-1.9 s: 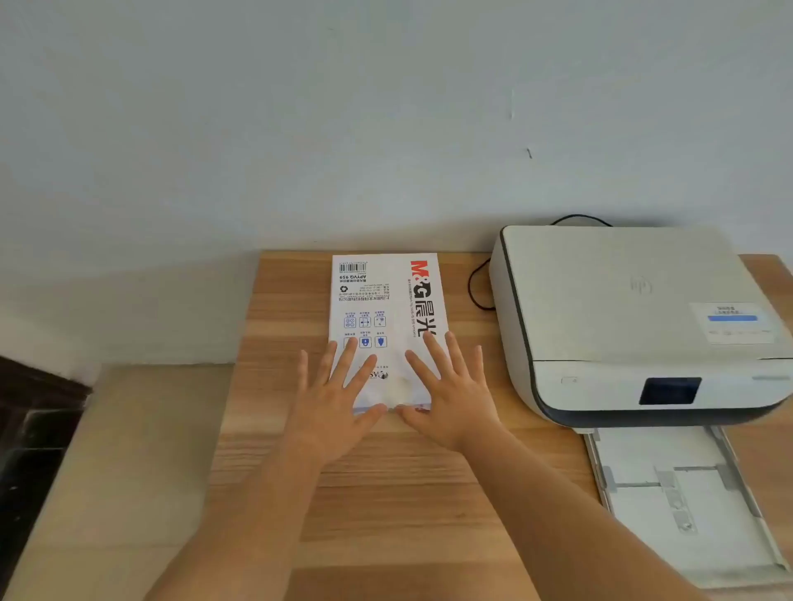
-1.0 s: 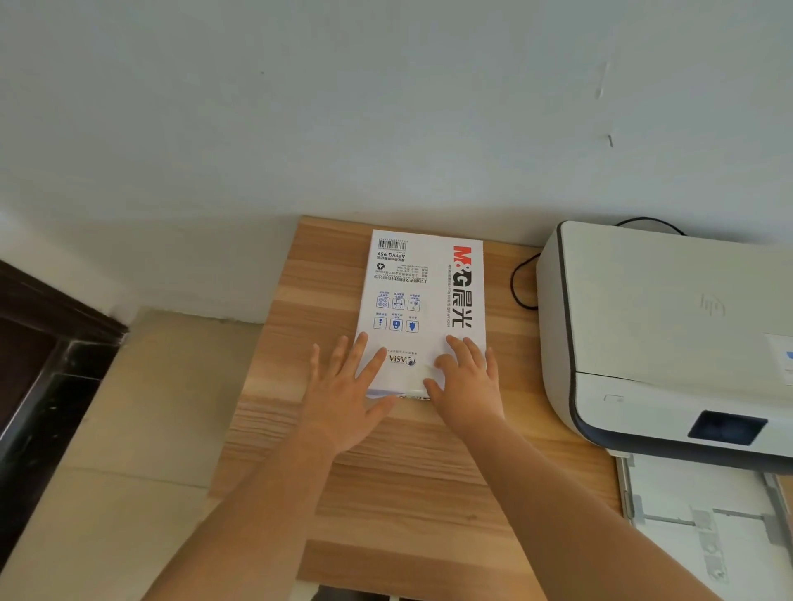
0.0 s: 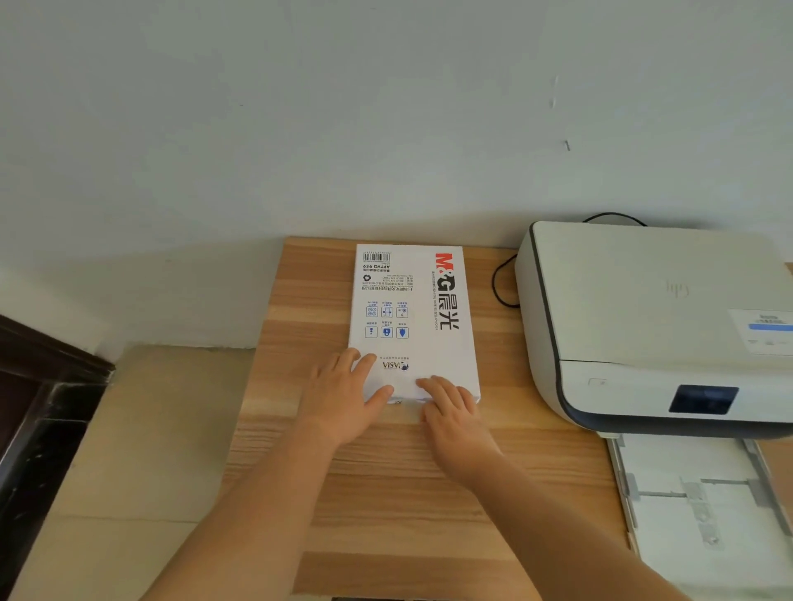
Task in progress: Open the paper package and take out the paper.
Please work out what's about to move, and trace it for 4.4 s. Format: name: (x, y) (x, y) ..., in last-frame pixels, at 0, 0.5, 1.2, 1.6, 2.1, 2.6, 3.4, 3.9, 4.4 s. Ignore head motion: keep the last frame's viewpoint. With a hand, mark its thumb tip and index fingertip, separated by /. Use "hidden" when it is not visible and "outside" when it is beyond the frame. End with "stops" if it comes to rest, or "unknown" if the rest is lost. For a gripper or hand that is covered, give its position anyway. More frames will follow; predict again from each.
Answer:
stack of white paper sheets: hidden hidden hidden hidden hidden hidden hidden (383, 386) (415, 390)
left hand: (389, 384)/(372, 353) (393, 400)/(378, 369) (392, 412)/(378, 375) (424, 406)/(413, 367) (425, 410)/(410, 367) (435, 384)/(419, 379) (427, 362)/(419, 344) (404, 407)/(400, 395) (403, 387)/(406, 375)
right hand: (434, 427)/(429, 425) (446, 427)/(456, 408) (478, 421)/(500, 386) (480, 421)/(501, 388) (466, 412)/(482, 379) (447, 403)/(463, 372) (438, 361)/(439, 352) (437, 359)/(436, 359) (437, 363)/(436, 359)

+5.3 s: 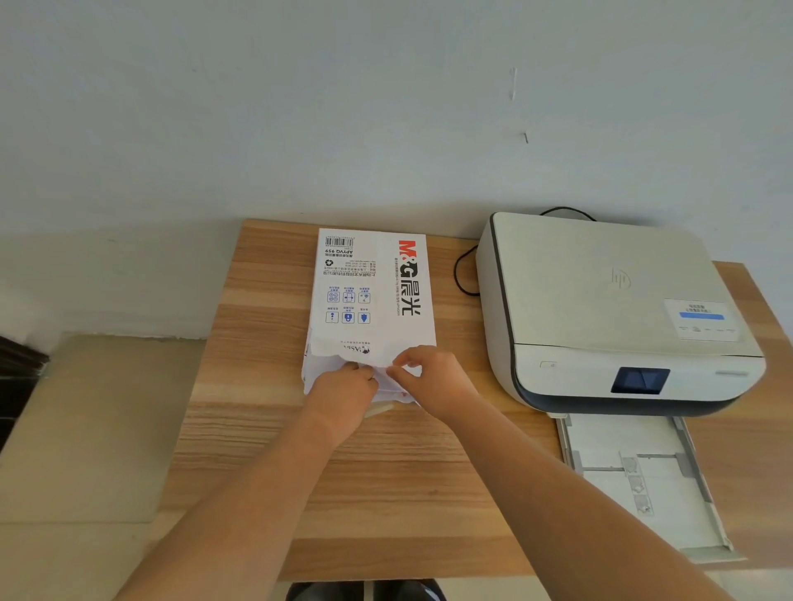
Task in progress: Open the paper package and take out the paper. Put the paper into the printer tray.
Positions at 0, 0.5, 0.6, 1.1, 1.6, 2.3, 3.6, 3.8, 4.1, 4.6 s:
stack of white paper sheets: (353, 372) (383, 416) (383, 415) (375, 425) (372, 426) (372, 434) (364, 549) (352, 584) (355, 592) (508, 577)
left hand: (355, 390)/(367, 377) (344, 490)/(347, 474) (345, 486)/(347, 472) (340, 413)/(325, 387) (331, 428)/(325, 403) (315, 456)/(318, 425) outside/(285, 548) outside/(263, 585) outside/(248, 597) outside
right hand: (391, 365)/(395, 362) (432, 400)/(438, 392) (427, 412)/(440, 403) (433, 432)/(432, 422) (421, 429)/(424, 411) (432, 453)/(430, 422) (442, 580)/(439, 532) outside/(434, 570) outside/(457, 574) outside/(622, 582)

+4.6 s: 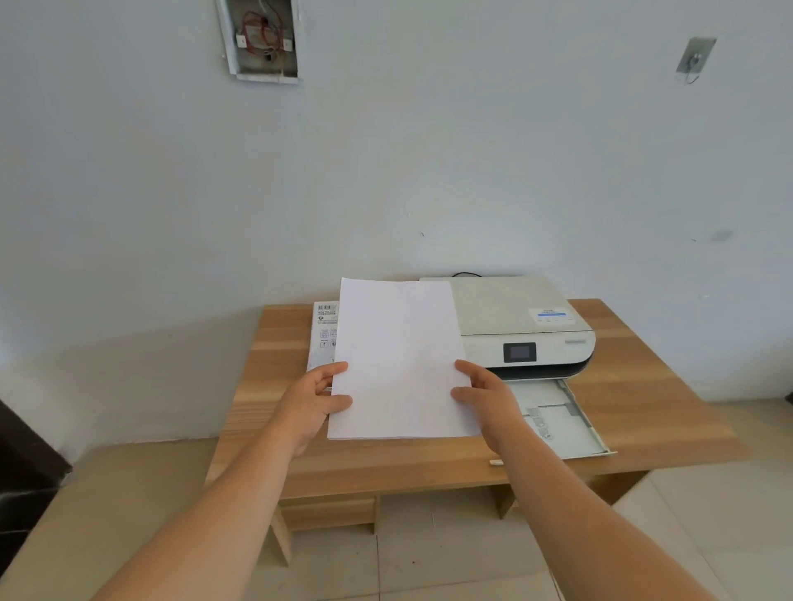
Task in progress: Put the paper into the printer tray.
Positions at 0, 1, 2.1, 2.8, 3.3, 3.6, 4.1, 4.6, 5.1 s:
stack of white paper sheets: (400, 357) (541, 346) (548, 323) (567, 342) (577, 362) (583, 403) (577, 450) (573, 452) (564, 435)
left hand: (350, 402)/(348, 366) (507, 388)/(494, 357) (521, 355)/(511, 330) (547, 376)/(532, 353) (556, 396)/(540, 372) (561, 443)/(549, 413) (559, 490)/(543, 462) (557, 493)/(536, 470) (532, 464)/(530, 457)
right hand: (454, 394)/(455, 365) (593, 382)/(588, 356) (594, 349)/(588, 329) (612, 365)/(603, 346) (626, 387)/(617, 368) (635, 429)/(625, 407) (630, 475)/(616, 455) (628, 481)/(614, 462) (616, 460)/(603, 443)

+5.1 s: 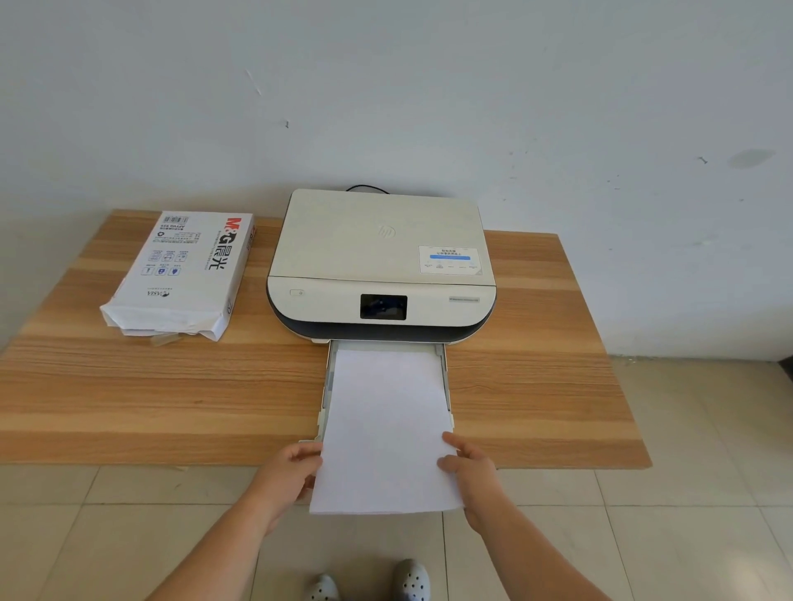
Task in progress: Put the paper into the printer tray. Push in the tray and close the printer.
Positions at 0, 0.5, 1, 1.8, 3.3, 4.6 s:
stack of white paper sheets: (387, 426) (387, 406) (388, 392) stops
left hand: (320, 463)/(328, 451) (317, 439)/(328, 423) (323, 410)/(333, 398) (322, 403)/(333, 388) (372, 415)/(377, 376) (354, 436)/(377, 392)
right hand: (441, 466)/(442, 439) (438, 427)/(436, 409) (436, 399)/(433, 384) (430, 383)/(434, 373) (402, 412)/(399, 371) (414, 439)/(405, 382)

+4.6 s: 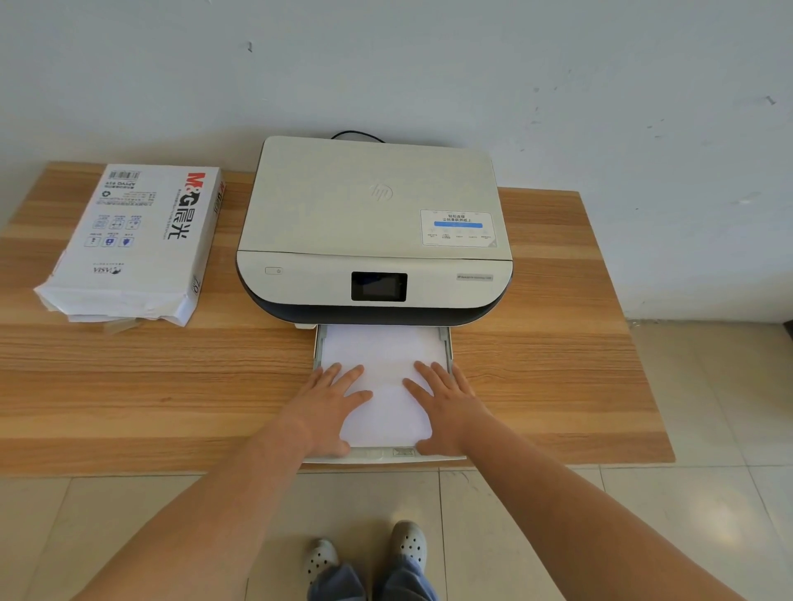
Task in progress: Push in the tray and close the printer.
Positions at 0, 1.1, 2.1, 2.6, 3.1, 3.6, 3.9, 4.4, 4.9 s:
left hand: (347, 438)/(373, 386) (347, 436)/(373, 385) (328, 360)/(316, 356) (316, 366)/(314, 371) (329, 362)/(317, 372) (334, 372)/(318, 372) (334, 369)/(317, 373) (318, 359)/(314, 373) (313, 362)/(311, 364)
right hand: (415, 439)/(405, 373) (417, 440)/(399, 373) (455, 353)/(453, 354) (452, 365)/(455, 382) (443, 366)/(454, 373) (445, 364)/(455, 377) (444, 363)/(455, 378) (448, 360)/(454, 374) (447, 358)/(452, 371)

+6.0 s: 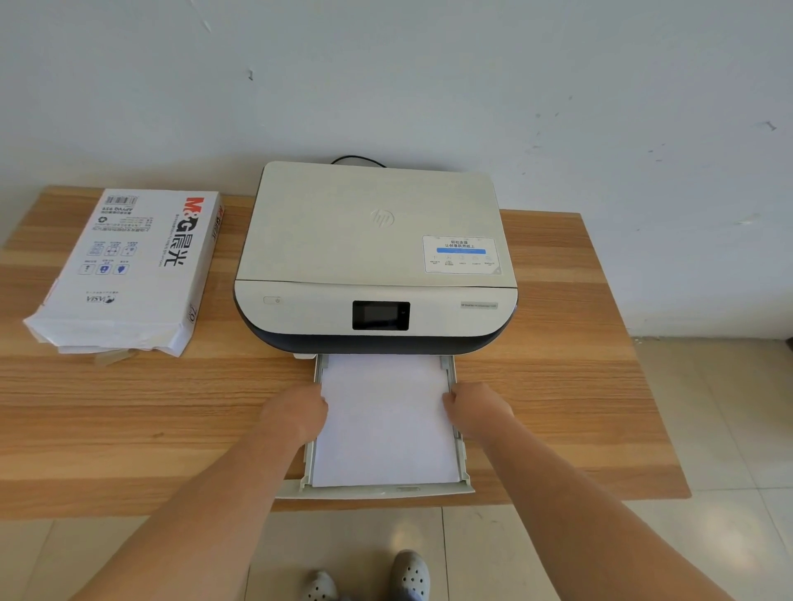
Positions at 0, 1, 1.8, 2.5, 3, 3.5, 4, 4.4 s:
printer paper tray: (385, 423) (384, 423) (383, 420) (383, 390) (386, 377) (384, 370) stops
left hand: (315, 397)/(316, 400) (363, 486)/(342, 448) (358, 503)/(345, 433) (359, 464)/(341, 381) (361, 404)/(349, 332) (350, 383)/(342, 313) stops
right hand: (454, 389)/(456, 401) (420, 465)/(435, 431) (410, 496)/(424, 425) (410, 456)/(432, 384) (410, 409)/(430, 337) (415, 387)/(429, 314) (412, 375)/(428, 316) (414, 373)/(428, 314)

